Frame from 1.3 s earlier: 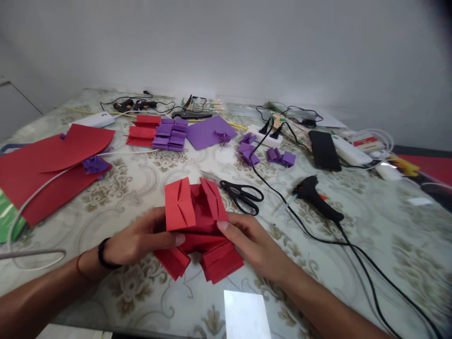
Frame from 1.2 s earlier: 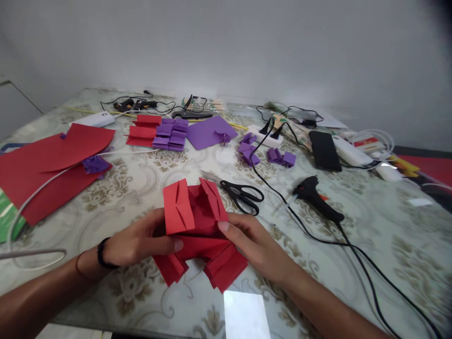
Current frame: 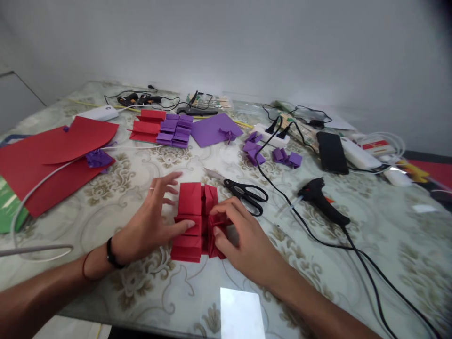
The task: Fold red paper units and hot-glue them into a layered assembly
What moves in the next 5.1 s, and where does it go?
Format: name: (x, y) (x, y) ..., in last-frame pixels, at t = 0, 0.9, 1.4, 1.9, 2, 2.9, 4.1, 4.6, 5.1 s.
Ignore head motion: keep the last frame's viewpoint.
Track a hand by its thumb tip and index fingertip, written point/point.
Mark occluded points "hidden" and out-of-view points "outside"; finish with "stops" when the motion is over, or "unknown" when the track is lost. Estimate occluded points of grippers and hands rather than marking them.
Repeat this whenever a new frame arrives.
red pleated origami unit: (200, 222) (199, 217) (199, 218) (188, 236) (188, 239) (189, 239) (187, 242) (184, 241) (184, 241)
left hand: (192, 222)/(185, 180) (183, 224)/(183, 225) (187, 221)/(192, 215) (193, 235)/(201, 225) (192, 232)/(203, 223) (187, 220)/(194, 225) (185, 222)/(183, 229) (179, 212)/(177, 220) (179, 217)/(189, 234)
right hand: (218, 229)/(209, 220) (220, 227)/(216, 227) (225, 222)/(224, 226) (206, 253)/(197, 250) (205, 256)/(198, 253) (208, 265)/(212, 253) (209, 230)/(200, 234) (215, 241)/(207, 247) (215, 240)/(210, 246)

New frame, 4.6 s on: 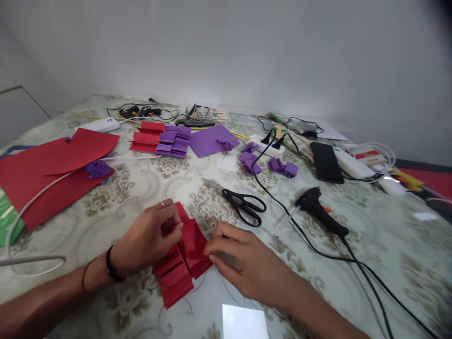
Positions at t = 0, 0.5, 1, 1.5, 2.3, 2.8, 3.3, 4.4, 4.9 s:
left hand: (177, 223)/(175, 232) (177, 228)/(187, 246) (174, 237)/(177, 253) (186, 245)/(175, 256) (183, 239)/(189, 240) (178, 245)/(191, 238) (181, 243)/(194, 240) (184, 244)/(190, 244) (183, 240)/(183, 248)
right hand: (214, 254)/(205, 260) (214, 252)/(208, 259) (208, 254)/(206, 257) (205, 254)/(205, 255) (208, 245)/(204, 250) (211, 245)/(208, 255) (217, 255)/(213, 257) (209, 242)/(205, 248) (203, 248)/(203, 254)

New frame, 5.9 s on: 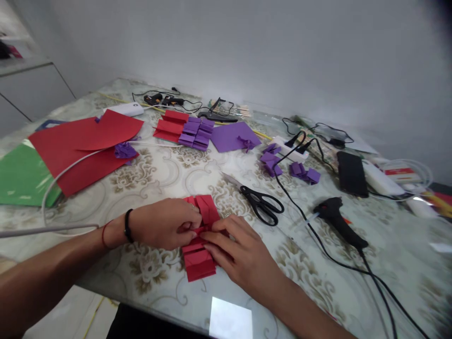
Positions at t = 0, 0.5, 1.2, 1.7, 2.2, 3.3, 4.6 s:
red pleated origami unit: (199, 237) (204, 230) (208, 233) (208, 229) (206, 228) (213, 222) (209, 236)
left hand: (189, 232)/(184, 237) (188, 218)/(186, 222) (204, 240)/(197, 238) (194, 215)/(208, 210) (194, 215)/(207, 211) (188, 213)/(194, 217) (200, 215)/(206, 228)
right hand: (206, 242)/(200, 238) (214, 246)/(207, 250) (208, 268)/(208, 256) (216, 260)/(212, 266) (214, 257)/(211, 267) (251, 216)/(246, 222) (228, 238)/(220, 233)

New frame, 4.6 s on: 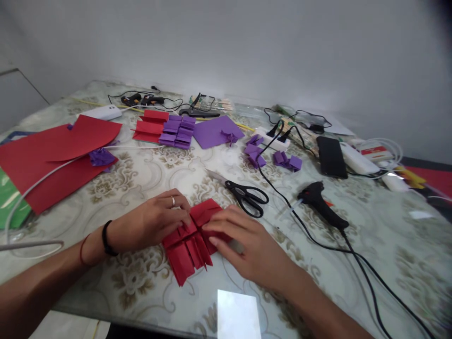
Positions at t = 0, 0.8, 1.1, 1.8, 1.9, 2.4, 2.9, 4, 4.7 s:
left hand: (182, 217)/(189, 230) (167, 232)/(177, 227) (177, 242)/(186, 246) (175, 234)/(176, 244) (180, 232)/(182, 239) (183, 221)/(195, 218) (190, 228)/(209, 212) (193, 236)/(205, 202) (187, 212)/(197, 204)
right hand: (211, 239)/(202, 234) (219, 227)/(227, 223) (219, 227)/(219, 213) (227, 210)/(229, 204) (222, 216)/(222, 209) (211, 230)/(205, 228) (199, 243)/(199, 225) (213, 220)/(212, 206) (218, 220)/(212, 207)

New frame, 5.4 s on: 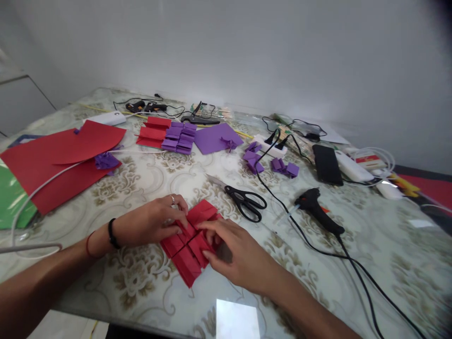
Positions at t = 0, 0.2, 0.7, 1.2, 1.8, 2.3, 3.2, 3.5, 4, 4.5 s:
red pleated origami unit: (189, 240) (189, 239) (181, 217) (182, 214) (184, 215) (154, 177) stops
small red paper sheet: (93, 142) (93, 142) (93, 142) (93, 142) (93, 142) (93, 142) (100, 145) (211, 204) (204, 219) (219, 233)
left hand: (179, 227)/(189, 234) (179, 226)/(185, 233) (166, 201)/(175, 203) (172, 200)/(181, 198) (174, 202)/(179, 204) (131, 166)/(137, 161) (96, 124)/(99, 133) (212, 213)/(202, 217) (205, 206)/(199, 209) (205, 212)/(186, 222)
right hand: (206, 251)/(196, 230) (207, 246)/(195, 231) (215, 224)/(206, 219) (206, 233)/(199, 222) (201, 251)/(187, 236) (212, 230)/(199, 220) (210, 224)/(202, 209) (234, 258)/(208, 191) (216, 229)/(205, 208) (227, 220)/(214, 205)

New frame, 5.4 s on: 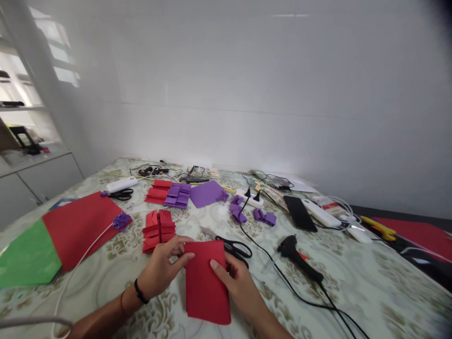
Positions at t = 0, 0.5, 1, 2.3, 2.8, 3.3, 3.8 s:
small red paper sheet: (208, 281) (207, 277) (208, 280) (210, 296) (209, 300) (202, 319) (209, 277)
left hand: (192, 252)/(193, 243) (193, 251)/(192, 245) (193, 255)/(195, 248) (197, 262)/(204, 254) (198, 264)/(204, 256) (198, 273)/(208, 269) (197, 264)/(202, 236)
right hand: (210, 257)/(203, 258) (211, 256)/(207, 254) (210, 260)/(207, 258) (217, 256)/(219, 271) (220, 252)/(221, 270) (212, 265)/(210, 274) (228, 248)/(226, 255)

